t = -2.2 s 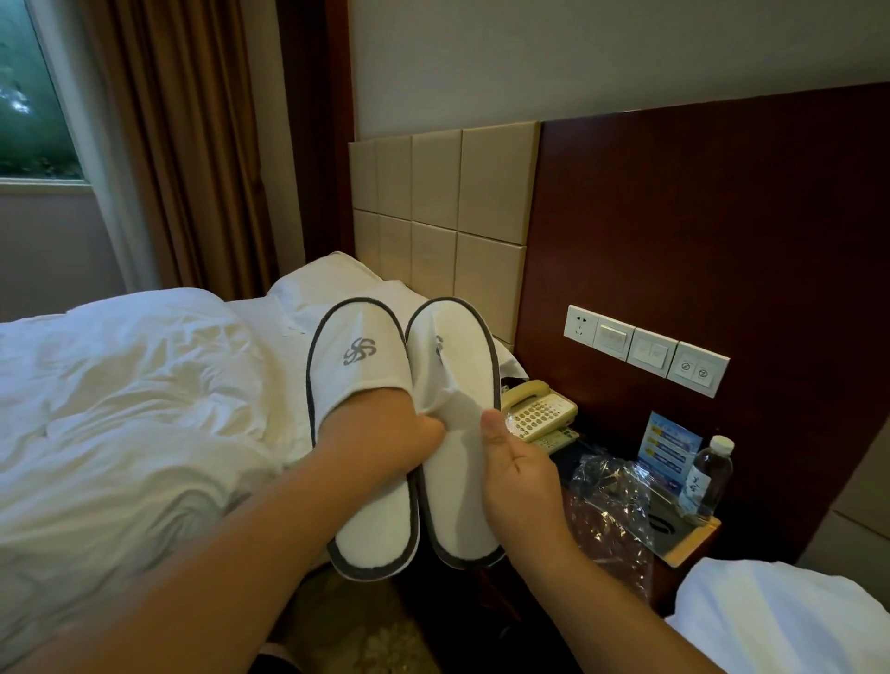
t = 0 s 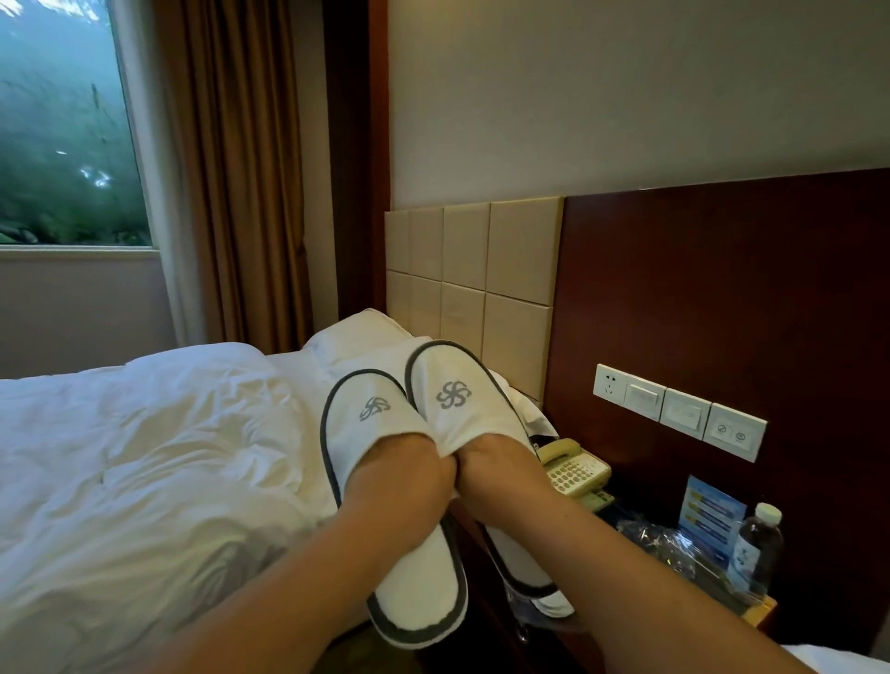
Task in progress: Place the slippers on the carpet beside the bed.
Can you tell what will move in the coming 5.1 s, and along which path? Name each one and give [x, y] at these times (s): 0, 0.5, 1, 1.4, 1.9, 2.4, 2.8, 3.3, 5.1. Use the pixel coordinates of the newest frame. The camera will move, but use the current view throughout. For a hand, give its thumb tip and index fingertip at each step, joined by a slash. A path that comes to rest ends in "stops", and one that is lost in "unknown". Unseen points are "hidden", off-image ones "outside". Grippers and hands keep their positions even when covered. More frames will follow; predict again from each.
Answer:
white slipper with dark trim: [389, 500] [380, 451] [419, 460] [423, 423] [425, 426] [384, 464] [403, 474] [414, 483] [376, 359]
white slipper with dark trim: [480, 456] [470, 458] [460, 460] [459, 424] [462, 427] [471, 438] [472, 429] [467, 422] hidden
left hand: [440, 442]/[408, 462] [389, 436]/[368, 449] [423, 474]/[444, 459] [418, 444]/[439, 419] [411, 427]/[425, 441] [418, 360]/[403, 394] [402, 353]/[398, 367] [392, 388]/[415, 393] [382, 378]/[373, 392]

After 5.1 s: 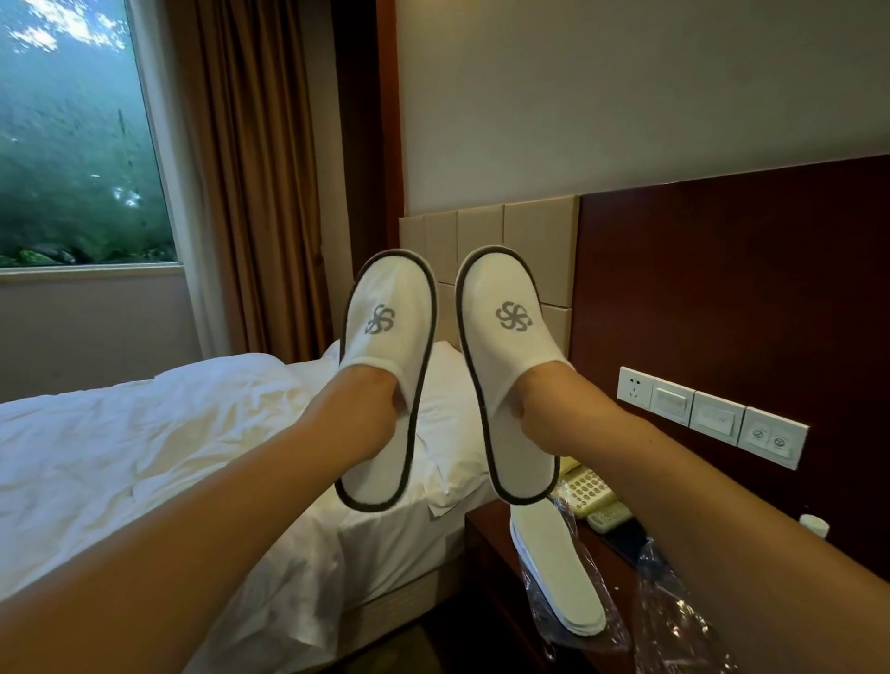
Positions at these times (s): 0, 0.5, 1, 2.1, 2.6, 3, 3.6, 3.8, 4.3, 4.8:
white slipper with dark trim: [385, 375] [394, 397] [309, 408] outside outside outside outside outside outside outside
white slipper with dark trim: hidden hidden [405, 379] [27, 465] [32, 458] outside outside outside outside outside
left hand: [392, 394]/[383, 409] [408, 407]/[396, 419] [327, 413]/[319, 429] outside outside outside unknown

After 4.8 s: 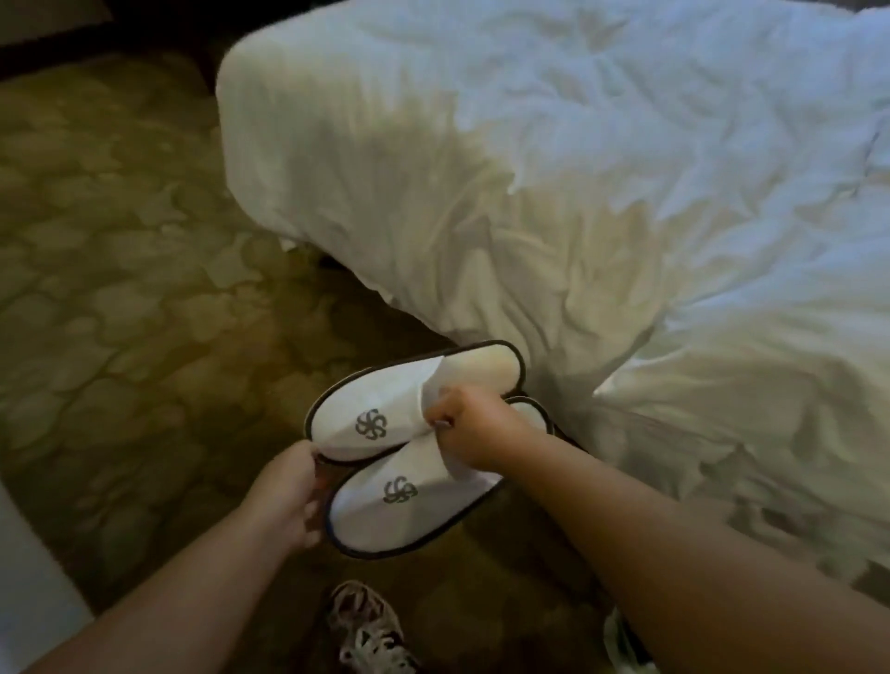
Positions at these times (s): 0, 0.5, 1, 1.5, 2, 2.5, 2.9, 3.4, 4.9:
white slipper with dark trim: [431, 482] [463, 466] [476, 480] [476, 478] stops
white slipper with dark trim: [416, 399] [426, 420] [439, 438] [434, 438] [431, 436] [419, 425] stops
left hand: [341, 457]/[350, 461] [374, 457]/[379, 477] [398, 478]/[422, 494] [382, 466]/[399, 485] [385, 460]/[410, 476] [368, 446]/[396, 458] [361, 446]/[387, 459] [362, 445]/[390, 457] [420, 488]/[454, 500]
right hand: [447, 428]/[442, 443] [463, 432]/[462, 436] [475, 450]/[470, 455] [450, 365]/[473, 378] [446, 364]/[472, 382] [432, 354]/[455, 365] [431, 356]/[461, 373] [434, 355]/[462, 374] [471, 381]/[492, 398]

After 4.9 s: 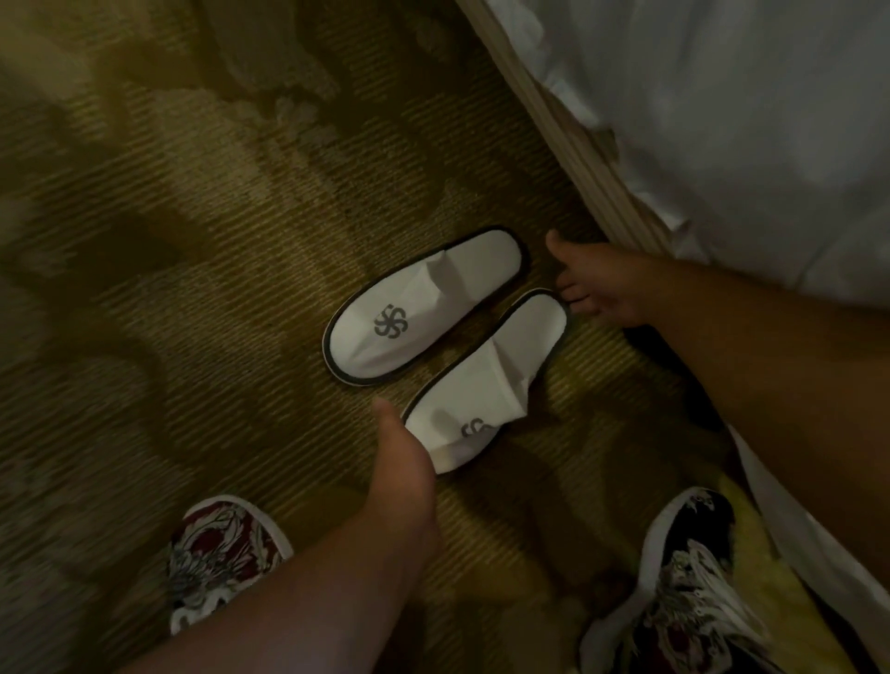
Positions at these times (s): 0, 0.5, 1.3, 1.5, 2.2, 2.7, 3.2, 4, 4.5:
white slipper with dark trim: [484, 386] [468, 355] [466, 353] [467, 354] [459, 354] [459, 354] [466, 352] [467, 359] [468, 364]
white slipper with dark trim: [423, 303] [423, 303] [420, 280] [420, 279] [421, 277] [424, 279] [425, 278] [423, 282] [434, 283]
left hand: [386, 393]/[438, 418] [337, 344]/[383, 366] [331, 337]/[394, 349] [327, 336]/[386, 347] [281, 238]/[354, 252] [295, 247]/[361, 261] [343, 305]/[395, 314] [349, 331]/[394, 344] [342, 329]/[399, 334]
right hand: [542, 227]/[554, 271] [533, 212]/[549, 255] [521, 205]/[541, 252] [520, 210]/[542, 253] [479, 133]/[512, 185] [475, 141]/[509, 196] [510, 189]/[536, 233] [516, 213]/[539, 254] [520, 217]/[541, 251]

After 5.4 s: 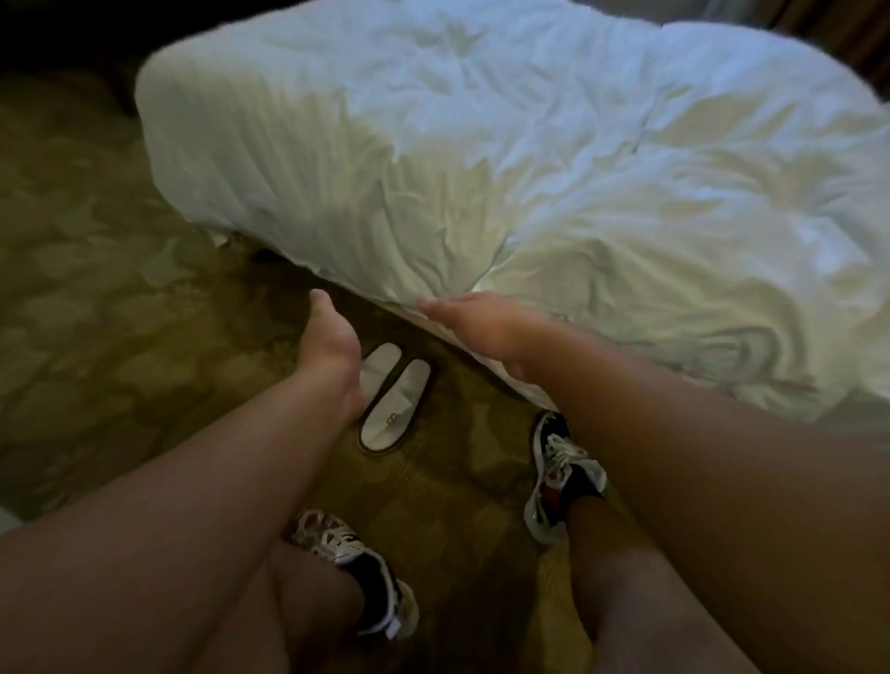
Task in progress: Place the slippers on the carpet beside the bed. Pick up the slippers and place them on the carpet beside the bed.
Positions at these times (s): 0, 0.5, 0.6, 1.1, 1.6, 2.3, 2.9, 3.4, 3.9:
left hand: [319, 289]/[332, 319] outside/[699, 52] unknown
right hand: [415, 292]/[436, 306] outside unknown

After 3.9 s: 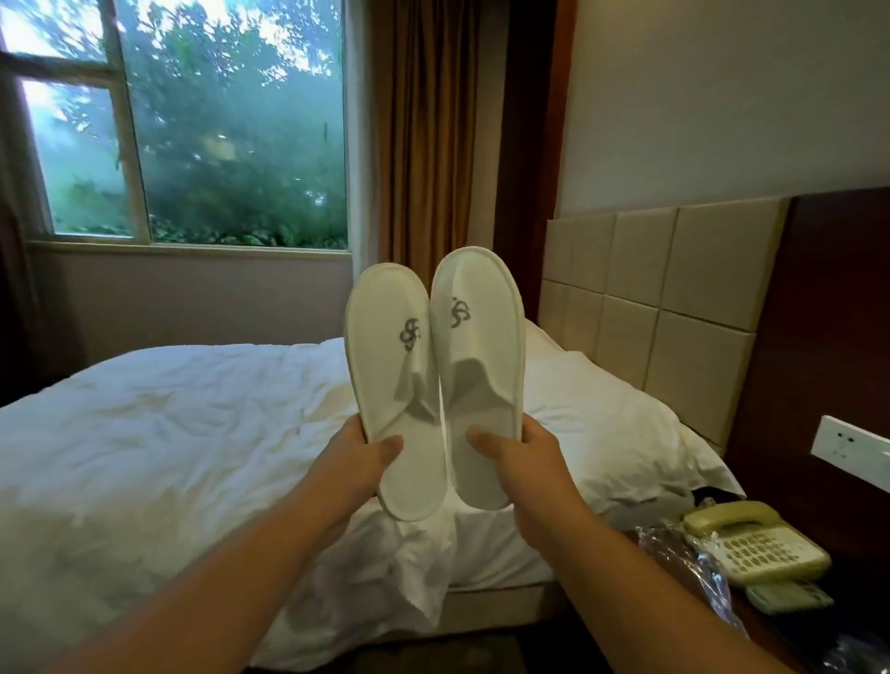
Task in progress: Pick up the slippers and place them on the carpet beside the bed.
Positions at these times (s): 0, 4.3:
all-white slipper with logo: [478, 378] [289, 445]
all-white slipper with logo: [396, 392] [128, 483]
left hand: [398, 438]/[407, 414] [248, 439]/[241, 425]
right hand: [471, 432]/[478, 412] [271, 432]/[279, 456]

